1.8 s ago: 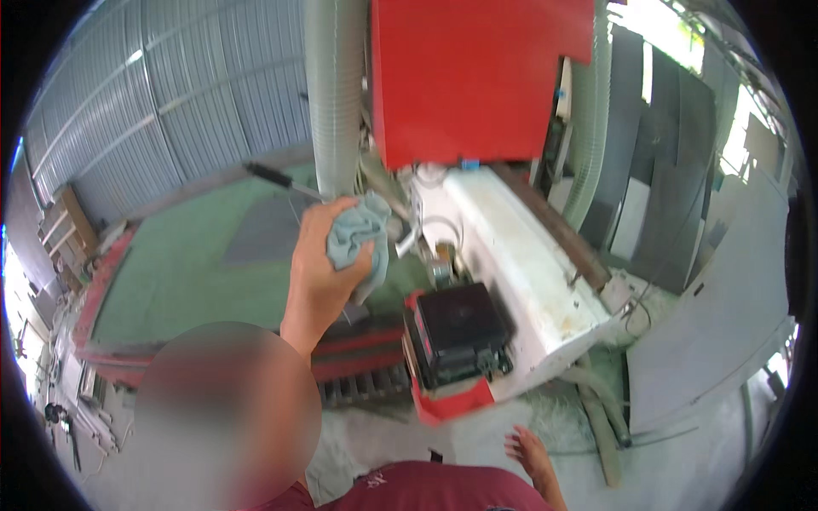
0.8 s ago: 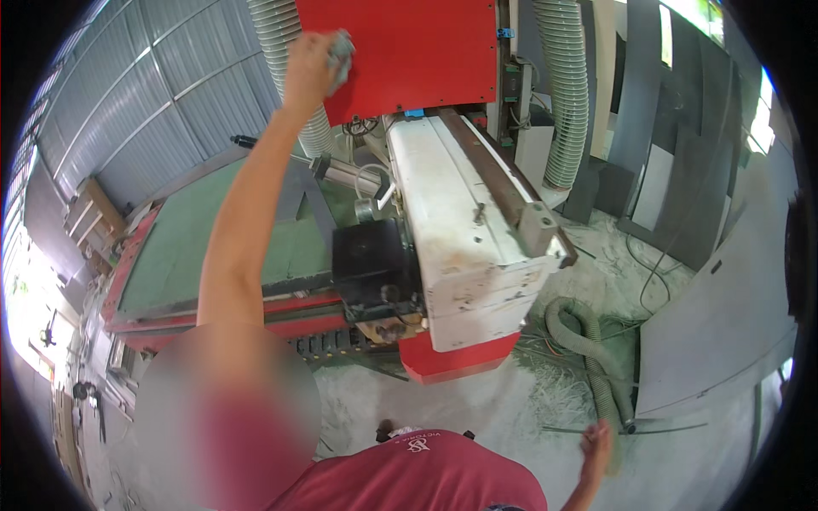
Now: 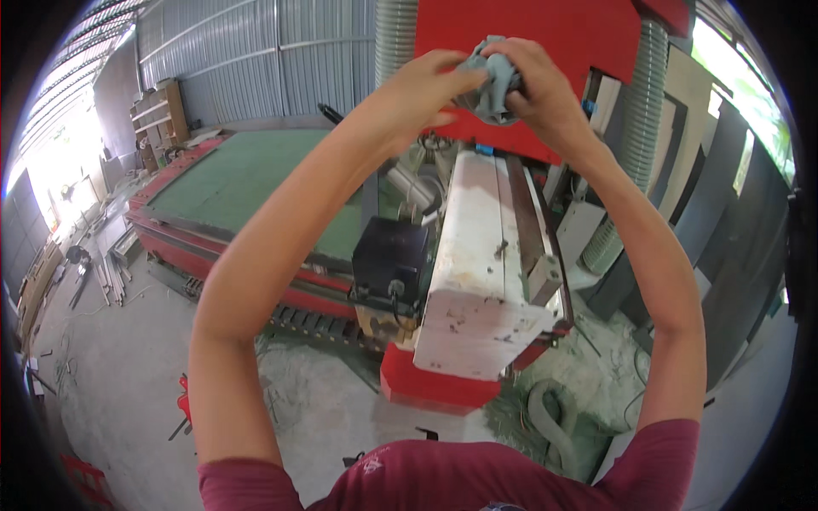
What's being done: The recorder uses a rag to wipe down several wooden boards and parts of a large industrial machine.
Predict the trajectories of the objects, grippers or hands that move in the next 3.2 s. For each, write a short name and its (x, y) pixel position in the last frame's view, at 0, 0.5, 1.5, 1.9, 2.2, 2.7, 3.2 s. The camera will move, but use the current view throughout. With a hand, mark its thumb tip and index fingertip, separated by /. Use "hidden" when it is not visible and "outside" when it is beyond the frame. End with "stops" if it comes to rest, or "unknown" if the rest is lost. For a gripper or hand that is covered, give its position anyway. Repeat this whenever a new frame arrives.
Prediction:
light blue-grey rag: (495, 82) (452, 48) (627, 39) (623, 54) (565, 154) (561, 149) (524, 137)
left hand: (477, 71)/(470, 66) (265, 389)/(256, 379) (363, 449)/(358, 450) (369, 476)/(365, 476) (388, 481)/(382, 483) outside (362, 498)/(366, 501)
right hand: (510, 93)/(495, 47) (478, 47)/(461, 33) (641, 48)/(643, 27) (635, 42)/(631, 29) (567, 142)/(556, 138) (554, 147)/(546, 142) (531, 123)/(518, 115)

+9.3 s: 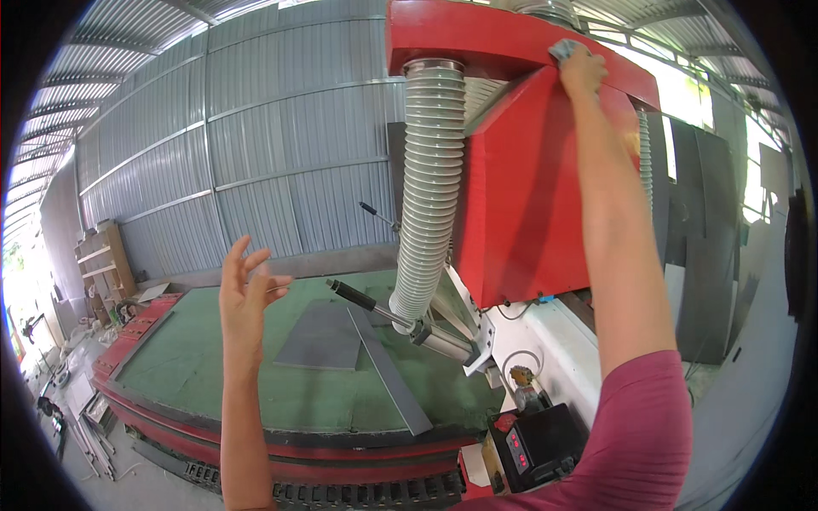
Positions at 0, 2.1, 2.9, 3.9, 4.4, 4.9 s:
light blue-grey rag: (564, 51) hidden (642, 96) (682, 119) (659, 205) (648, 186)
right hand: (559, 50)/(572, 46) (720, 187)/(721, 184) (643, 92)/(638, 84) (682, 115)/(686, 107) (661, 204)/(663, 195) (654, 185)/(650, 179)

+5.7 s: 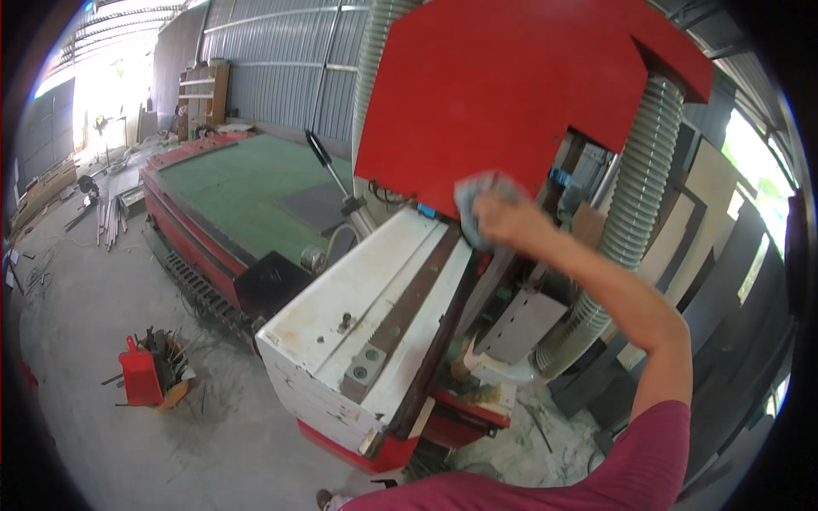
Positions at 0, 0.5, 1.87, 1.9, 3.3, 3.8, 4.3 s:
light blue-grey rag: (482, 204) (526, 30) (359, 123) (356, 126) (450, 224) (453, 277) (436, 431)
left hand: (246, 483)/(251, 483) (242, 485)/(242, 486) outside outside outside (241, 508)/(240, 509) outside
right hand: (509, 196)/(499, 191) (531, 45)/(520, 27) (394, 69)/(389, 55) (384, 89)/(377, 78) (460, 228)/(456, 205) (455, 293)/(471, 266) (443, 448)/(444, 411)

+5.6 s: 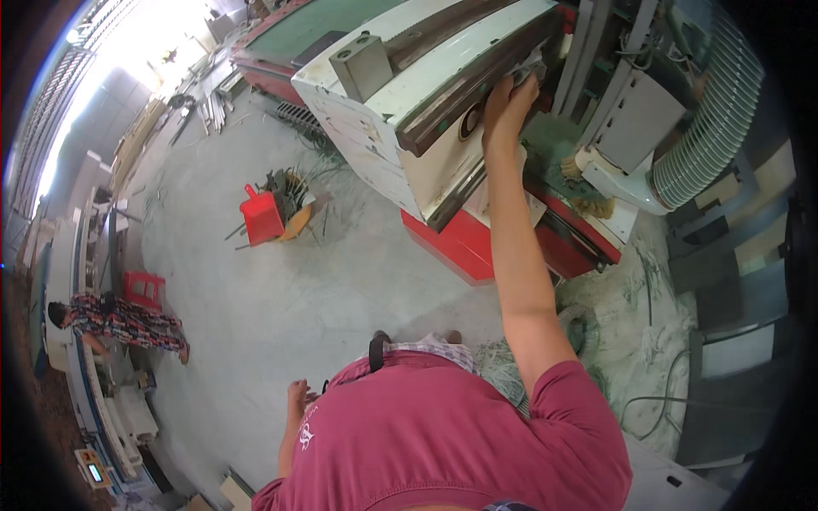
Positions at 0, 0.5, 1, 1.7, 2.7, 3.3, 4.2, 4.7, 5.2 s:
light blue-grey rag: (527, 69) (413, 198) (538, 72) (394, 227) (279, 168) (260, 169) (243, 182) (164, 165) (270, 178)
left hand: (304, 376)/(303, 379) (326, 338)/(324, 338) (328, 368)/(328, 370) (317, 322)/(317, 323) (262, 342)/(265, 344) (259, 342)/(263, 343) (259, 343)/(263, 343) (260, 341)/(264, 342) (261, 334)/(264, 335)
right hand: (503, 77)/(521, 68) (425, 209)/(434, 180) (525, 85)/(542, 72) (389, 246)/(406, 209) (296, 194)/(269, 173) (270, 190)/(256, 175) (248, 204)/(242, 196) (184, 188)/(170, 179) (273, 202)/(264, 194)

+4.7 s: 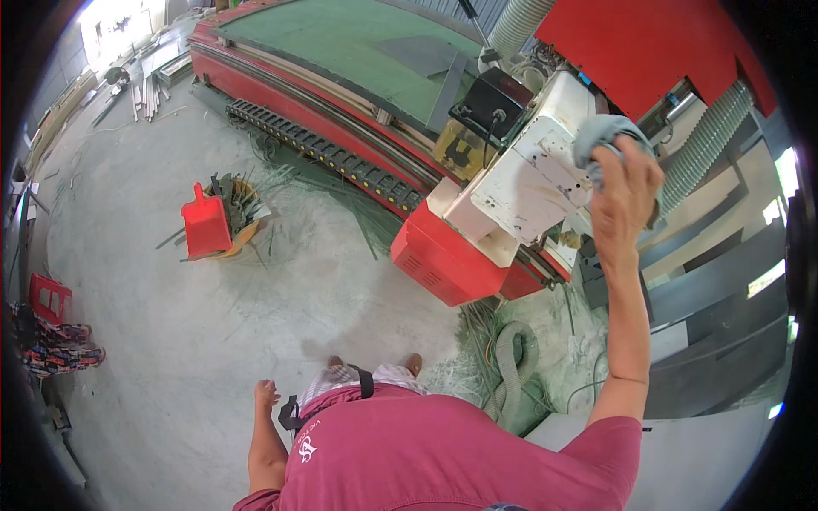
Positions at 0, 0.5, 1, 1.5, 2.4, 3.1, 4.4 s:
light blue-grey rag: (610, 143) (526, 179) (586, 147) (521, 185) hidden (247, 185) (224, 138)
left hand: (272, 381)/(272, 381) (276, 371)/(276, 371) (272, 389)/(275, 392) (274, 378)/(273, 379) (253, 361)/(253, 363) (254, 184)/(241, 178) (223, 137)/(230, 130)
right hand: (599, 171)/(593, 151) (503, 201)/(493, 189) (590, 176)/(583, 153) (510, 205)/(503, 195) (455, 384)/(459, 378) (255, 167)/(253, 187) (229, 118)/(226, 131)

